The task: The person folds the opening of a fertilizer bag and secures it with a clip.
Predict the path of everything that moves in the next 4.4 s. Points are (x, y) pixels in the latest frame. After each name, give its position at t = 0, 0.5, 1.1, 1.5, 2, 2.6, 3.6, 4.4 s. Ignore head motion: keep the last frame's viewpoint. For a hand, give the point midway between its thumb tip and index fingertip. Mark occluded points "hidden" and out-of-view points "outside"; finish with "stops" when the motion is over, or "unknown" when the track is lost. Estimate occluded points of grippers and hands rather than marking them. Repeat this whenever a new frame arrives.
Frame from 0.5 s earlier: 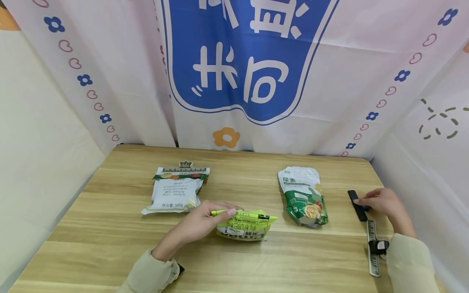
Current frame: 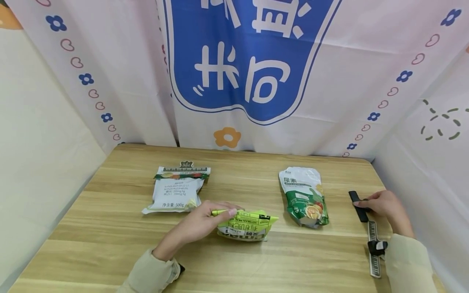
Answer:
black bag clip: (359, 206) (359, 205) (358, 205) (356, 205) (355, 200) (351, 197) (334, 193) (320, 188)
right hand: (355, 204) (357, 205) (355, 205) (354, 204) (352, 196) (347, 190) (323, 186) (312, 186)

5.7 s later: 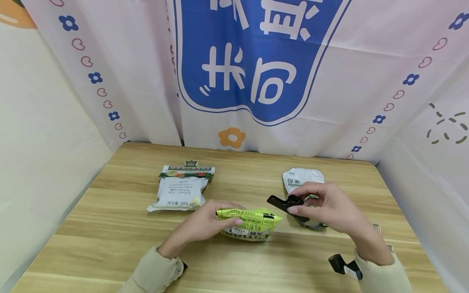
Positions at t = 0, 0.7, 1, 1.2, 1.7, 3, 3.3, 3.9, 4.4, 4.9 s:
black bag clip: (289, 207) (275, 206) (273, 205) (270, 206) (266, 207) (253, 208) (253, 208) (251, 209) (253, 207) (253, 205)
left hand: (238, 218) (240, 212) (240, 212) (240, 212) (239, 213) (233, 210) (227, 211) (223, 211) stops
right hand: (283, 204) (267, 209) (265, 210) (262, 212) (256, 215) (244, 213) (244, 213) (243, 214) (240, 212) (250, 208)

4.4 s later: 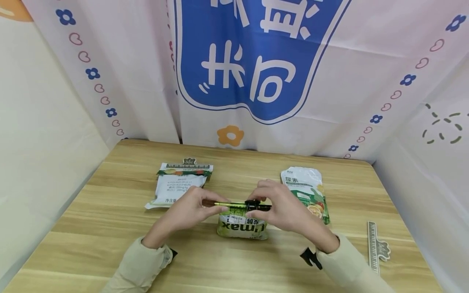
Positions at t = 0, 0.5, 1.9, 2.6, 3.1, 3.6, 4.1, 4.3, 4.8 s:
lime green fertilizer bag: (242, 222) (243, 221) (243, 219) (243, 218) (243, 218) (244, 216) (245, 210) (245, 206) (246, 198)
black bag clip: (251, 205) (251, 203) (251, 200) (251, 198) (252, 197) (253, 194) (252, 186) (253, 182) (252, 175)
left hand: (223, 207) (221, 206) (229, 213) (229, 215) (229, 215) (230, 213) (227, 199) (223, 191) (223, 185)
right hand: (239, 210) (248, 206) (242, 221) (243, 221) (242, 218) (243, 216) (245, 211) (245, 207) (247, 200)

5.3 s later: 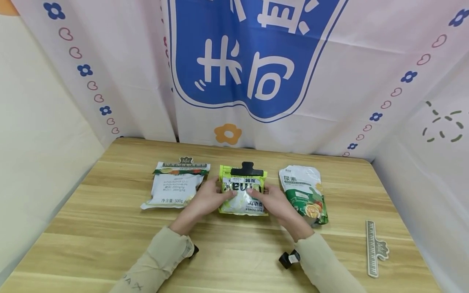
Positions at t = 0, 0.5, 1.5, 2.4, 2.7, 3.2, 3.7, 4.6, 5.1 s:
left hand: (223, 183) (221, 181) (221, 184) (220, 176) (225, 174) (236, 164) (254, 165) (272, 176) (277, 180)
right hand: (241, 189) (240, 186) (241, 188) (253, 182) (259, 178) (279, 172) (309, 172) (321, 187) (315, 191)

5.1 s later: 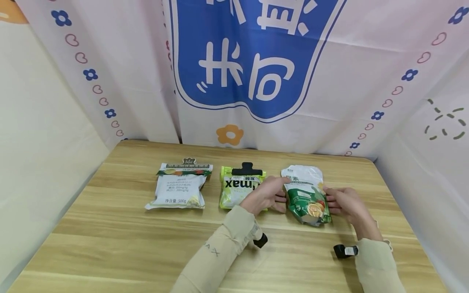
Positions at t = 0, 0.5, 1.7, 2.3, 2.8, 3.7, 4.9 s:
white and green urea fertilizer pouch: (306, 195) (307, 195) (305, 187) (299, 189) (293, 195) (275, 214) (268, 225)
left hand: (279, 180) (289, 190) (287, 185) (277, 184) (270, 191) (255, 214) (253, 215)
right hand: (317, 191) (313, 193) (315, 186) (307, 186) (301, 192) (281, 208) (277, 212)

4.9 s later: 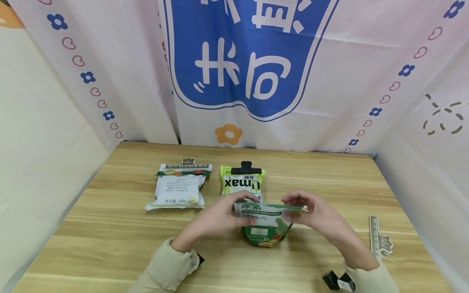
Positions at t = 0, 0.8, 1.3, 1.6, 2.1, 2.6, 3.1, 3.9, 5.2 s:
white and green urea fertilizer pouch: (266, 223) (265, 220) (265, 213) (265, 213) (263, 213) (264, 221) (264, 225) stops
left hand: (252, 213) (249, 208) (238, 206) (244, 205) (250, 202) (251, 191) (251, 211) (254, 214) (254, 219)
right hand: (276, 210) (276, 206) (275, 201) (277, 194) (264, 212) (266, 210) (265, 212) stops

